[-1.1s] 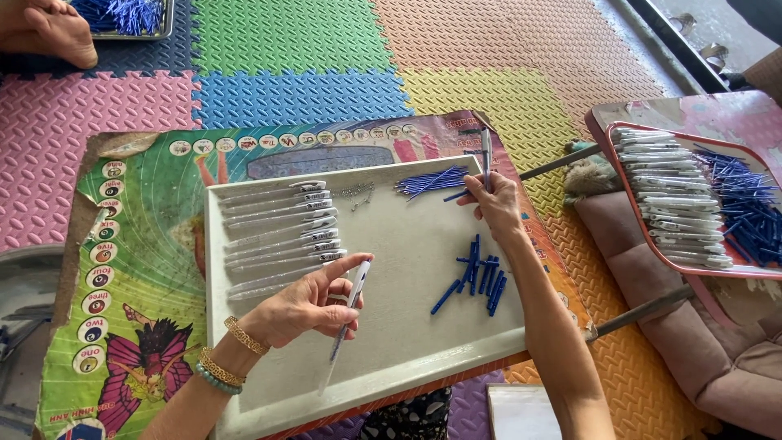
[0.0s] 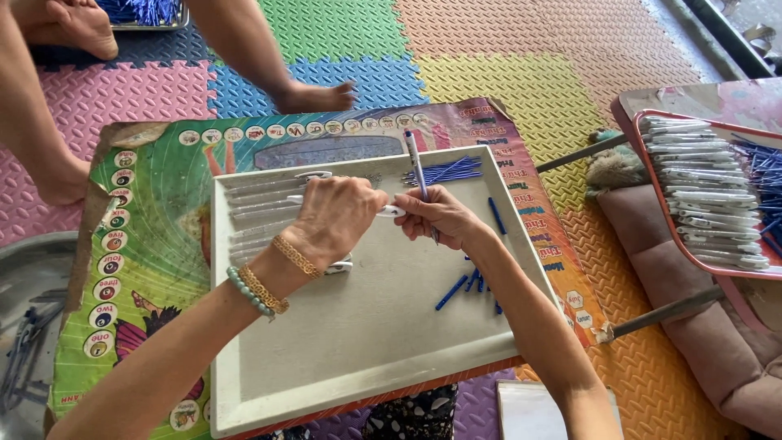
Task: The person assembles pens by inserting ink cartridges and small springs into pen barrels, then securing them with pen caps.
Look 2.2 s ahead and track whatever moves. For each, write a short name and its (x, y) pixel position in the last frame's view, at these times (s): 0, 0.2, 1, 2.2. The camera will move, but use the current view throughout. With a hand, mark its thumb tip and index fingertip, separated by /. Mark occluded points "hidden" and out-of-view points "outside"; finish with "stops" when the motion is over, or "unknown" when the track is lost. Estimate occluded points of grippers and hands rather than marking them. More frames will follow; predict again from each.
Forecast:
white pen with clear barrel: (357, 210) (345, 200) (320, 222) hidden
white pen with blue ink cartridge: (420, 183) (431, 176) (461, 152) (425, 174)
left hand: (354, 206)/(369, 213) (337, 195)/(354, 203) (317, 220)/(328, 224) (216, 286)/(196, 238)
right hand: (399, 198)/(397, 209) (406, 196)/(408, 205) (450, 164)/(459, 179) (432, 186)/(433, 187)

